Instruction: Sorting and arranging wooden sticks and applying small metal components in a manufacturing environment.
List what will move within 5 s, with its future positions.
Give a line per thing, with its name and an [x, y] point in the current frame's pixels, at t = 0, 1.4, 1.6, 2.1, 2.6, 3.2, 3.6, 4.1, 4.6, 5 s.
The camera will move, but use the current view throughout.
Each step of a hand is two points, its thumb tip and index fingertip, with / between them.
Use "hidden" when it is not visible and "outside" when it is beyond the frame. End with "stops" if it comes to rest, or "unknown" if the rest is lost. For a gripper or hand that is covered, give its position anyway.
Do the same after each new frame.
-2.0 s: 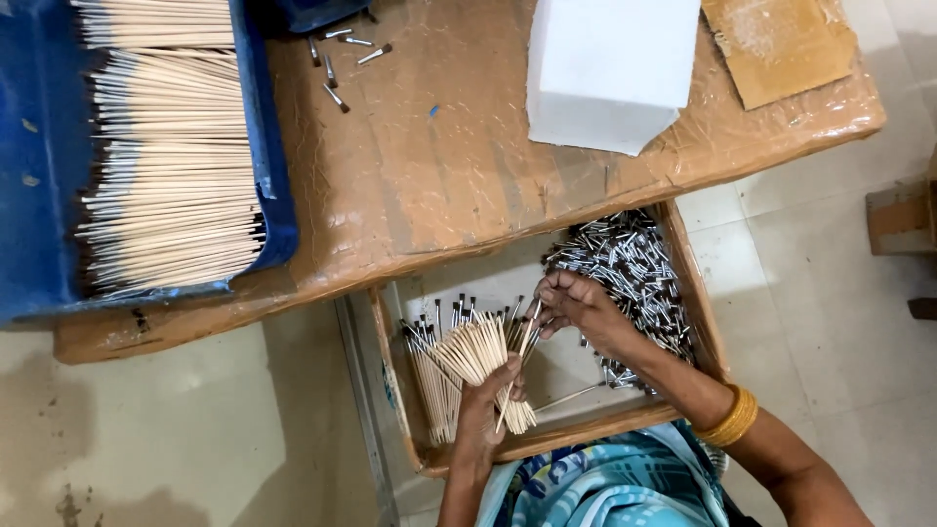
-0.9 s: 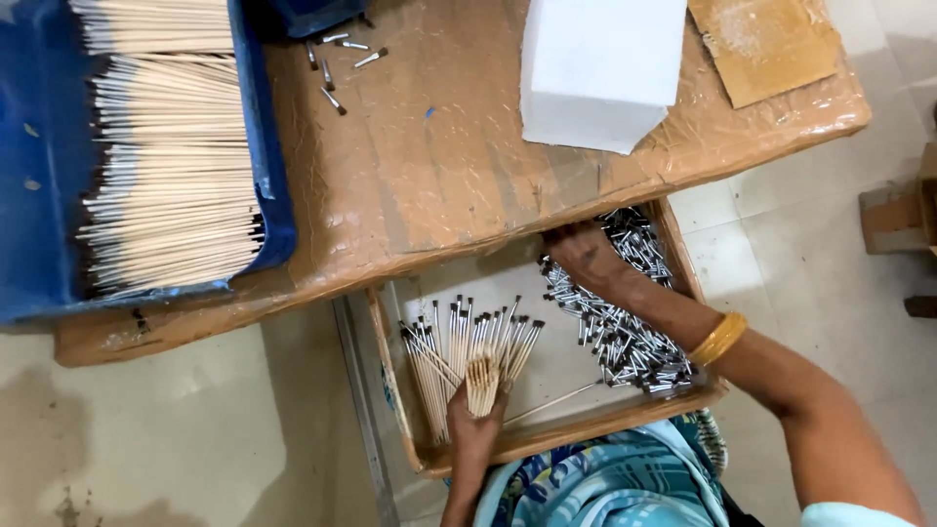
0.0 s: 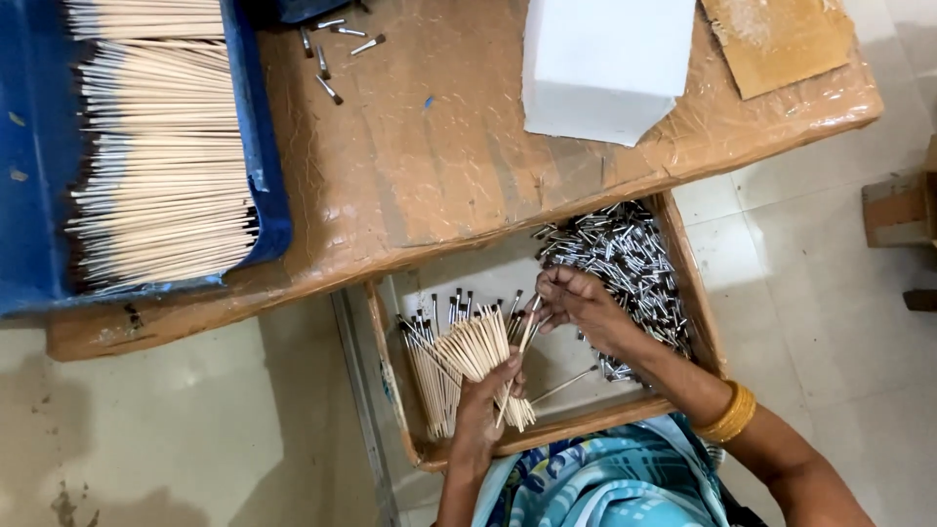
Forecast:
left hand: [511, 363]/[514, 351] [507, 359]/[510, 352] [513, 364]/[513, 356] [492, 388]/[483, 367] [509, 366]/[510, 352] [502, 389]/[492, 370] [502, 369]/[503, 363] [513, 368]/[508, 361] [499, 373]/[493, 361] [505, 363]/[505, 353]
right hand: [547, 286]/[540, 291] [544, 284]/[540, 291] [539, 302]/[538, 307] [530, 240]/[515, 214] [542, 291]/[538, 298] [562, 257]/[552, 245] [535, 272]/[533, 270] [536, 304]/[534, 310] [551, 258]/[538, 239] [538, 291]/[531, 281]

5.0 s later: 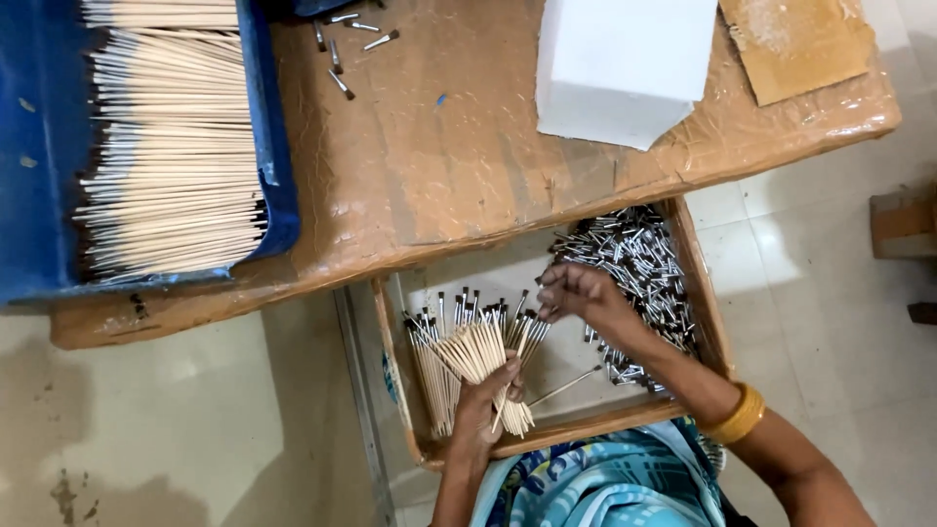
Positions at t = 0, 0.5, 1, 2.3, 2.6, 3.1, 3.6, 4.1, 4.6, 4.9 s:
bundle of wooden sticks: [483, 369] [488, 371] [486, 382] [523, 387] [493, 382] [483, 375] [477, 366] [494, 369] [483, 370] [476, 366]
left hand: [512, 366]/[512, 356] [515, 371]/[518, 361] [505, 391]/[498, 372] [533, 383]/[521, 364] [510, 391]/[503, 370] [509, 375]/[503, 369] [507, 365]/[505, 351] [522, 367]/[524, 357] [508, 377]/[502, 366] [505, 370]/[500, 362]
right hand: [548, 295]/[541, 285] [553, 308]/[548, 310] [575, 251]/[566, 235] [549, 311]/[549, 321] [574, 250]/[574, 240] [577, 251]/[571, 238] [565, 257]/[569, 248] [559, 299]/[556, 307] [579, 258]/[566, 243] [572, 245]/[565, 233]

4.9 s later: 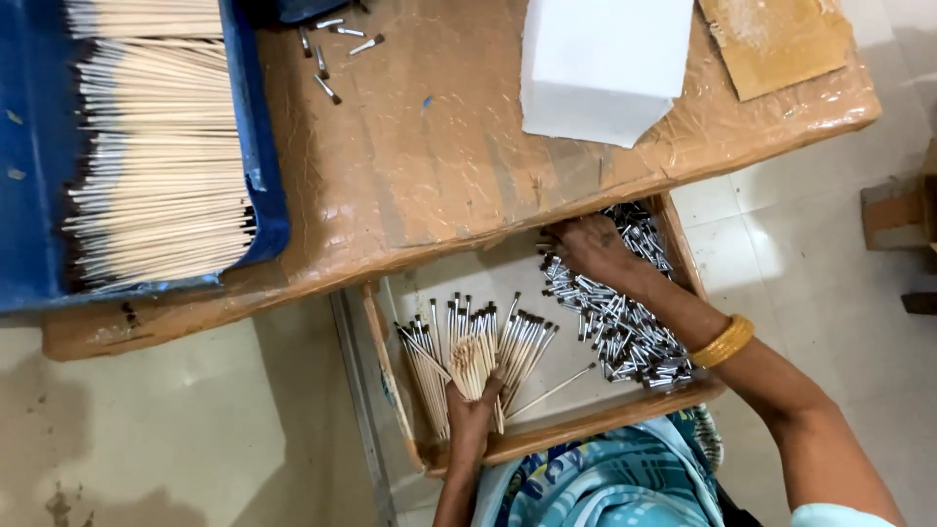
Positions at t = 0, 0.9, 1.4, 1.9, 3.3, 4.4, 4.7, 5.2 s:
bundle of wooden sticks: [470, 369] [505, 367] [467, 373] [482, 369] [474, 377] [462, 384] [466, 382] [475, 372]
left hand: [498, 372]/[494, 364] [522, 368]/[519, 355] [492, 373]/[484, 359] [511, 363]/[514, 355] [503, 379]/[506, 365] [488, 387]/[487, 384] [492, 382]/[481, 376] [504, 373]/[506, 359]
right hand: [562, 246]/[554, 234] [539, 310]/[540, 314] [560, 254]/[542, 235] [546, 290]/[544, 296] [532, 311]/[529, 318] [570, 277]/[551, 262] [551, 258]/[551, 246] [539, 301]/[535, 310]

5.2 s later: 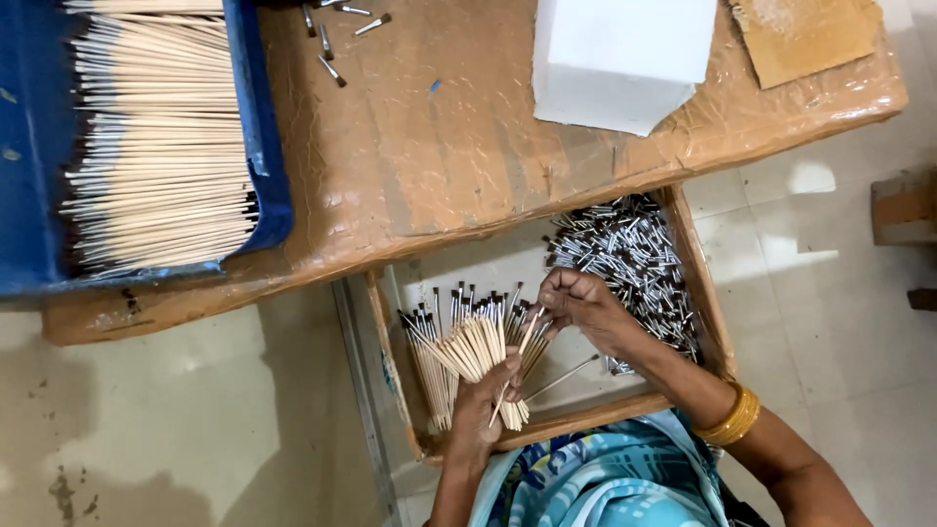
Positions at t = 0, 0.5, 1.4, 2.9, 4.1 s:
bundle of wooden sticks: [480, 363] [512, 378] [481, 375] [511, 371] [523, 386]
left hand: [510, 364]/[512, 350] [529, 381]/[519, 365] [498, 385]/[488, 364] [512, 391]/[508, 359] [527, 386]/[519, 362]
right hand: [548, 292]/[543, 301] [546, 317]/[546, 325] [584, 268]/[567, 253] [581, 287]/[569, 272] [538, 311]/[538, 320]

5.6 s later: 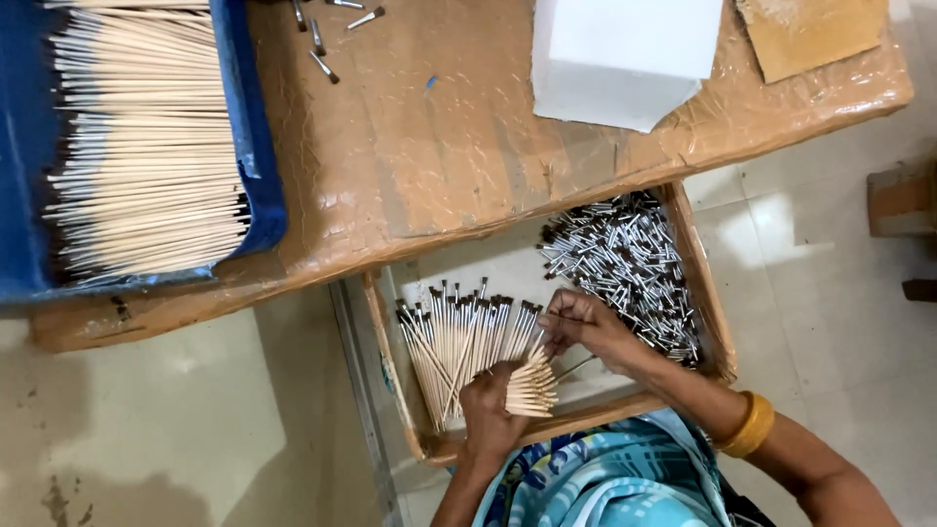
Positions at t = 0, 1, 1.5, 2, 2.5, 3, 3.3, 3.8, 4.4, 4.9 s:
bundle of wooden sticks: [529, 388] [478, 367] [502, 360] [475, 372] [483, 359] [520, 382] [479, 371] [481, 363] [484, 376] [468, 355]
left hand: [529, 389]/[522, 362] [507, 364]/[506, 353] [528, 371]/[522, 352] [499, 380]/[495, 373] [507, 360]/[517, 349] [519, 387]/[514, 362] [499, 377]/[491, 357] [508, 363]/[511, 352] [501, 386]/[498, 364] [496, 358]/[500, 353]
right hand: [546, 320]/[549, 328] [549, 272]/[548, 267] [552, 304]/[552, 309] [554, 266]/[545, 249] [545, 286]/[540, 290] [545, 311]/[545, 313] [577, 266]/[560, 246] [543, 291]/[541, 297] [543, 271]/[541, 254] [531, 268]/[528, 267]

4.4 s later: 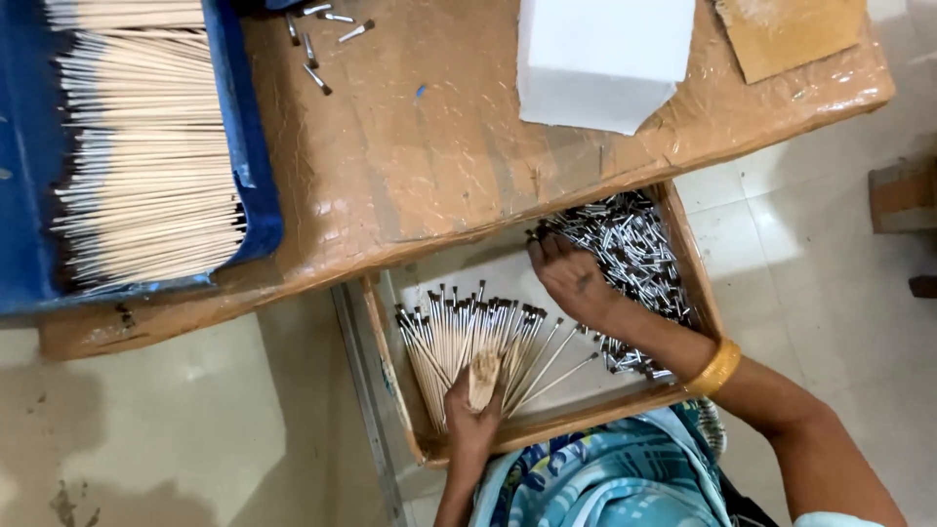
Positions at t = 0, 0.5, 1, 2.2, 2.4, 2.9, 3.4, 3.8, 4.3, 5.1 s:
bundle of wooden sticks: [482, 379] [466, 359] [480, 358] [466, 367] [463, 370] [486, 374] [480, 368] [462, 383] [469, 374] [471, 389]
left hand: [499, 389]/[495, 367] [494, 361]/[498, 356] [506, 360]/[509, 351] [489, 374]/[488, 368] [491, 373]/[487, 368] [514, 373]/[517, 362] [511, 364]/[507, 351] [483, 385]/[476, 370] [495, 369]/[499, 357] [483, 398]/[482, 377]
right hand: [539, 274]/[536, 257] [525, 271]/[523, 270] [541, 293]/[541, 299] [551, 280]/[547, 266] [565, 282]/[554, 262] [551, 295]/[550, 298] [534, 302]/[533, 306] [528, 304]/[510, 286] [538, 292]/[532, 295] [534, 268]/[540, 252]

